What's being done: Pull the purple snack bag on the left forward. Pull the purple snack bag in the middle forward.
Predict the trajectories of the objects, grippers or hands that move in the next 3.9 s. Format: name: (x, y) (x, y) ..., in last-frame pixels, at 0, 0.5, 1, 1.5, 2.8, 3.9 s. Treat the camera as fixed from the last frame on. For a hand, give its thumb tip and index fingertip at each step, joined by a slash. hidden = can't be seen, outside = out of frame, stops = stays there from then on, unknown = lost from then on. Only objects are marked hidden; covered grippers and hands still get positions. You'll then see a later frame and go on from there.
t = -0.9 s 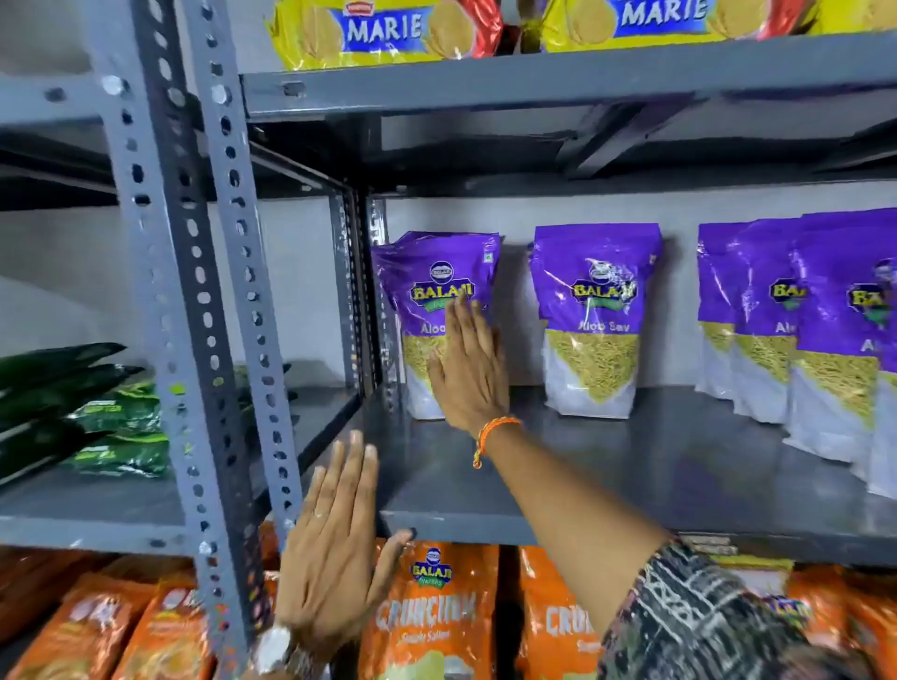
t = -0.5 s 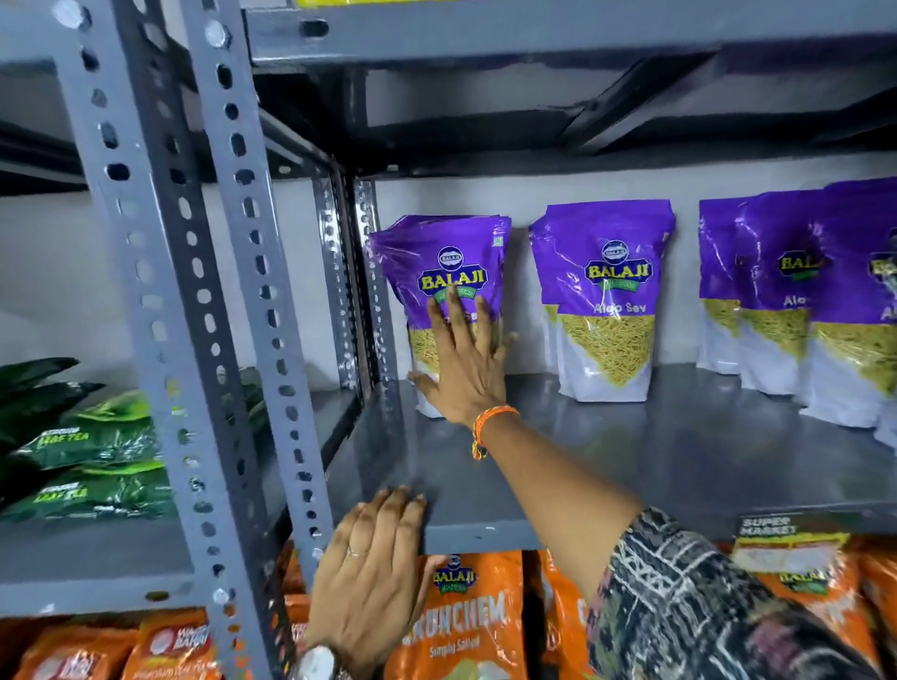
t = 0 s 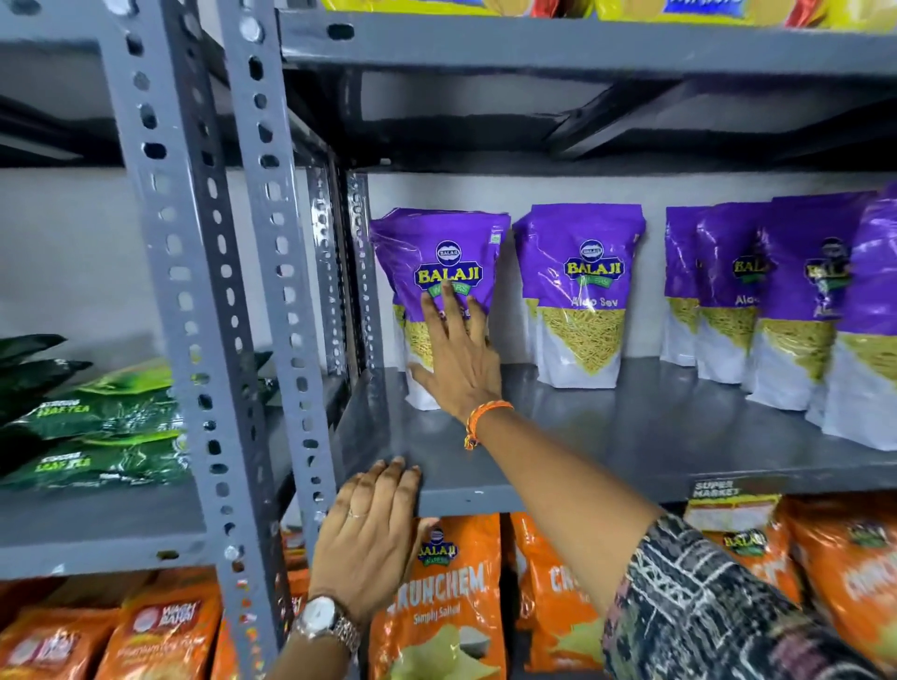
purple Balaji Aloo Sev snack bag: (446, 306) (461, 344) (467, 333) (467, 333) (453, 333) (453, 333)
purple Balaji Aloo Sev snack bag: (584, 296) (584, 296) (584, 296) (584, 296) (586, 292) (663, 313)
left hand: (424, 506)/(400, 463) (413, 554)/(393, 516) (411, 513)/(399, 487) (412, 515)/(399, 488) (613, 480)/(576, 447) (638, 500)/(578, 460)
right hand: (410, 366)/(431, 294) (408, 422)/(435, 331) (412, 418)/(444, 320) (411, 421)/(443, 323) (547, 354)/(578, 286) (614, 388)/(648, 301)

